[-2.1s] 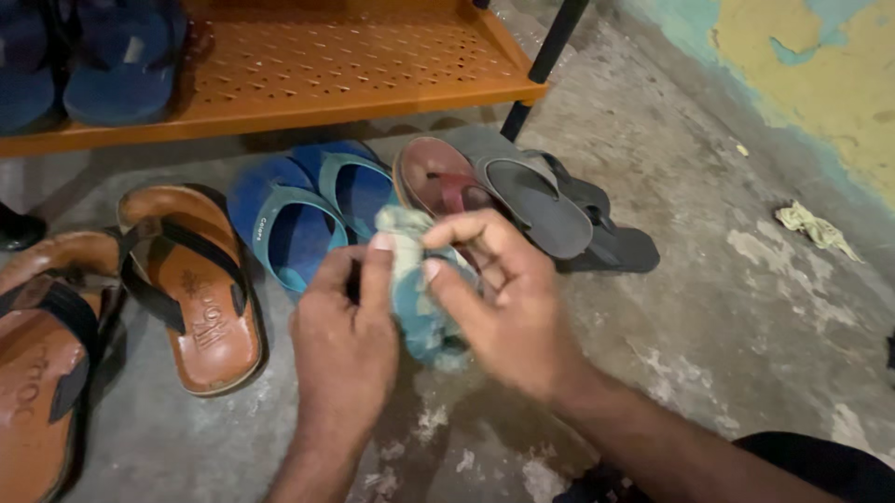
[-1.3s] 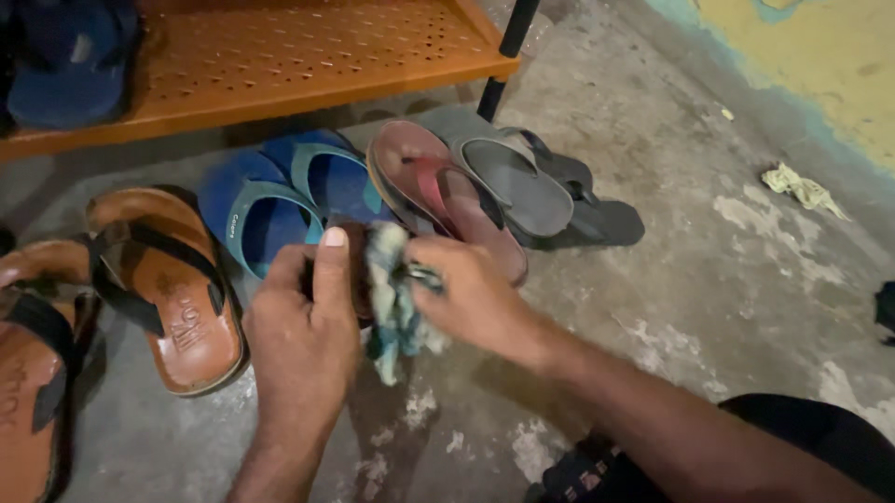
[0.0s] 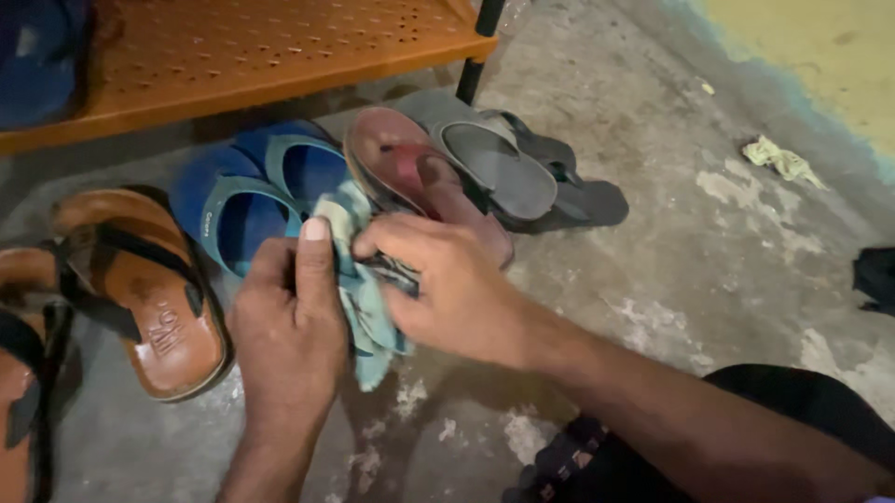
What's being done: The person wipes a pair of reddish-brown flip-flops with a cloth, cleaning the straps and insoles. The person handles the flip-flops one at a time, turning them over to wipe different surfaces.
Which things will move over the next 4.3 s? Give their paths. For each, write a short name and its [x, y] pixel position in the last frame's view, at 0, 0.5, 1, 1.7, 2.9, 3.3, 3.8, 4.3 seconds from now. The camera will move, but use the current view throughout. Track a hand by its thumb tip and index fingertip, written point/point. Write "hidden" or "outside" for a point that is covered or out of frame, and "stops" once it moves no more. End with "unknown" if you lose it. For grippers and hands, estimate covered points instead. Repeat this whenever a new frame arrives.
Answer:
blue-green patterned cloth: [361, 286] [383, 287] [391, 285] [383, 298] [431, 223] [379, 274] [454, 227] [406, 273]
reddish-brown flip-flop: hidden [347, 270] [354, 272] [345, 277] [378, 290] [358, 316] [384, 297] [362, 300]
left hand: [315, 228]/[321, 268] [317, 230]/[320, 258] [321, 231]/[317, 258] [320, 245]/[323, 270] [264, 239]/[279, 272] [306, 277]/[276, 261] [295, 312]/[266, 281] [271, 310]/[268, 289]
right hand: [391, 286]/[374, 259] [404, 274]/[379, 248] [406, 277]/[390, 258] [400, 278]/[383, 256] [428, 241]/[444, 189] [412, 272]/[392, 260] [485, 235]/[467, 215] [433, 286]/[413, 266]

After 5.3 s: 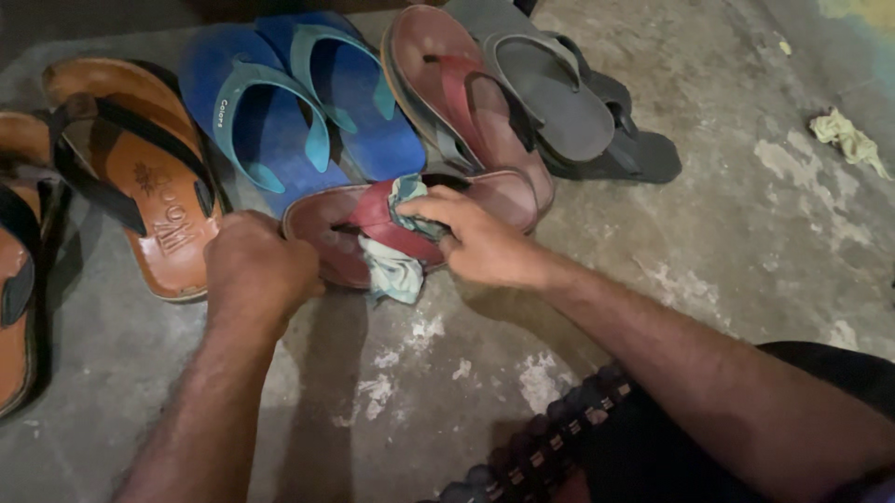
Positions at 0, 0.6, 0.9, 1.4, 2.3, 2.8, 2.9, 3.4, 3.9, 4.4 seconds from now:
blue-green patterned cloth: [400, 245] [446, 229] [391, 258] [410, 233] [369, 254] [448, 230] [442, 230] [451, 238] [366, 255] [392, 252]
left hand: [298, 253]/[291, 257] [288, 247]/[292, 259] [291, 247]/[295, 263] [307, 251]/[290, 253] [306, 231]/[278, 243] [285, 246]/[283, 241] [287, 244]/[282, 243] [294, 250]/[280, 233] [309, 242]/[283, 232] [301, 250]/[283, 237]
right hand: [447, 242]/[400, 212] [481, 219]/[470, 195] [442, 245]/[401, 231] [454, 236]/[428, 217] [414, 239]/[400, 200] [485, 211]/[477, 194] [475, 227]/[473, 192] [494, 225]/[484, 213] [419, 239]/[405, 224] [429, 247]/[422, 217]

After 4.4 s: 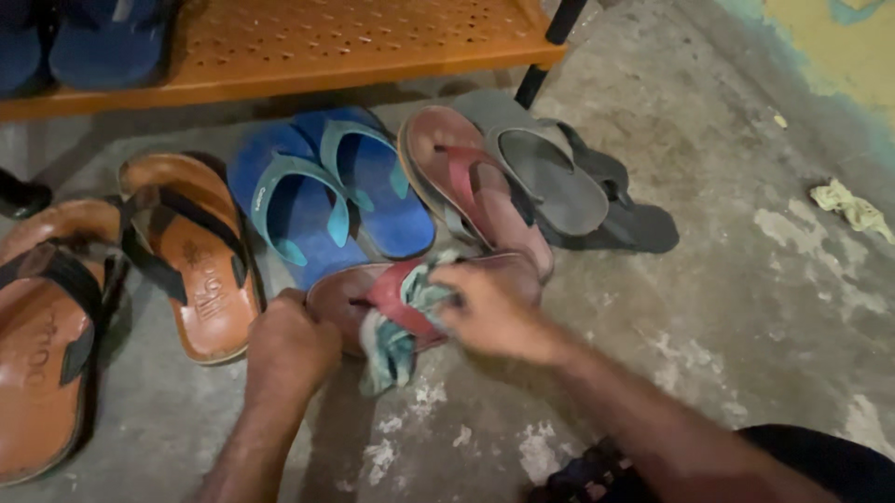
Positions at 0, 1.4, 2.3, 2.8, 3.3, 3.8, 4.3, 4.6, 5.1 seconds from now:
blue-green patterned cloth: [406, 314] [380, 315] [399, 310] [396, 316] [430, 283] [444, 267] [401, 304] [409, 297] [432, 261]
reddish-brown flip-flop: [413, 300] [363, 313] [357, 306] [361, 304] [366, 307] [360, 306] [355, 311] [351, 306] [363, 303]
left hand: [323, 314]/[308, 301] [282, 357]/[277, 359] [255, 334]/[262, 313] [272, 334]/[283, 323] [267, 326]/[276, 315] [258, 320]/[263, 310] [275, 321]/[262, 304] [283, 299]/[269, 281] [322, 315]/[319, 307]
right hand: [440, 310]/[434, 282] [417, 289]/[405, 268] [439, 323]/[413, 272] [423, 292]/[421, 263] [476, 264]/[475, 240] [492, 239]/[491, 214] [422, 311]/[406, 274] [426, 312]/[417, 290] [470, 232]/[471, 239]

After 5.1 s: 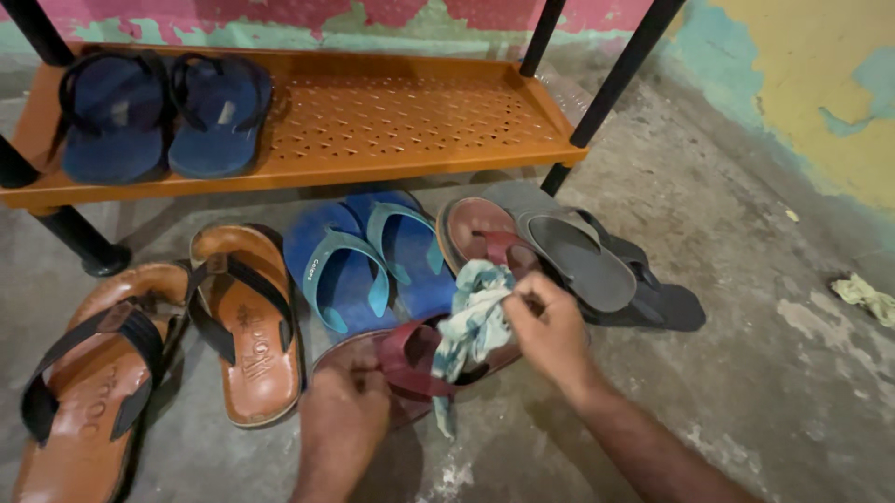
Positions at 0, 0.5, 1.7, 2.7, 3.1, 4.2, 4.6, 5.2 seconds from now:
blue-green patterned cloth: [473, 324] [450, 341] [445, 308] [469, 314] [489, 308] [467, 372] [522, 291] [441, 315]
reddish-brown flip-flop: [408, 363] [398, 362] [414, 308] [422, 318] [425, 305] [377, 338] [360, 339] [375, 382]
left hand: [372, 373]/[368, 365] [391, 380]/[391, 368] [443, 365]/[459, 336] [444, 349]/[429, 328] [446, 346]/[417, 296] [370, 323]/[385, 314] [360, 320]/[378, 316] [444, 358]/[456, 371]
right hand: [507, 298]/[508, 304] [489, 347]/[448, 308] [473, 374]/[434, 339] [508, 336]/[468, 308] [483, 339]/[483, 299] [467, 368]/[472, 338] [523, 282]/[537, 270] [471, 356]/[455, 331]

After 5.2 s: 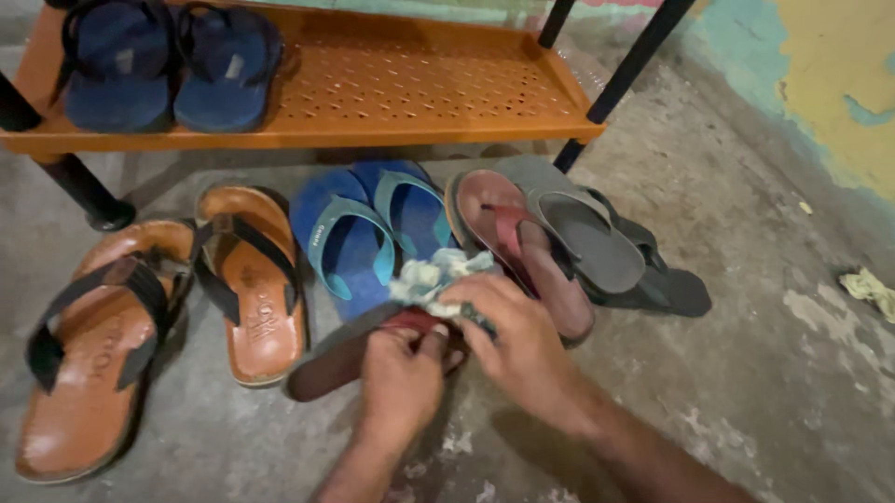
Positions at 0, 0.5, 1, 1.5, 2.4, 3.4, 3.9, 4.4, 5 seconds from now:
blue-green patterned cloth: [441, 282] [492, 276] [407, 282] [468, 329] [474, 341] stops
reddish-brown flip-flop: [371, 347] [369, 318] [348, 336] [364, 235] [326, 222] outside outside [363, 158] [363, 158]
reddish-brown flip-flop: [520, 249] [520, 249] [520, 249] [520, 249] [520, 249] [520, 249] [520, 249] [520, 249] [508, 314]
left hand: [440, 326]/[452, 340] [419, 315]/[428, 332] [425, 333]/[430, 315] [322, 265]/[339, 247] [308, 242]/[335, 221] [276, 149]/[268, 113] [329, 149]/[304, 99] [325, 158]/[321, 122] [392, 335]/[383, 313]
right hand: [469, 324]/[454, 298] [534, 282]/[524, 263] [460, 332]/[431, 314] [488, 330]/[479, 285] [380, 345]/[379, 327] [348, 110]/[350, 126] [356, 99]/[360, 97] [420, 133]/[424, 135] [499, 297]/[512, 282]

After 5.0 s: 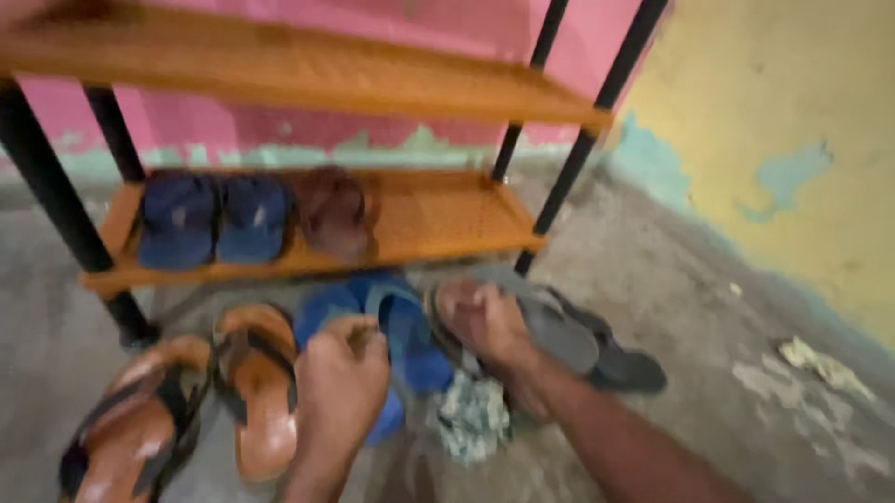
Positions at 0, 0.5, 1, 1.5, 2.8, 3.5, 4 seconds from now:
blue-green patterned cloth: [474, 416] [474, 416] [474, 416] [474, 416] [424, 291] [432, 285] [429, 276]
reddish-brown flip-flop: [475, 324] [456, 323] [392, 370] [399, 344] [377, 297] [406, 261] [413, 255]
left hand: [380, 341]/[371, 326] [362, 318]/[351, 301] [338, 367]/[341, 339] [331, 365]/[336, 347] [324, 332]/[350, 324] [395, 320]/[408, 316] [382, 293]/[393, 296]
right hand: [470, 318]/[480, 304] [439, 283]/[411, 257] [421, 354]/[414, 306] [483, 335]/[463, 301] [458, 324]/[434, 306] [453, 312]/[422, 285] [446, 307]/[416, 267]

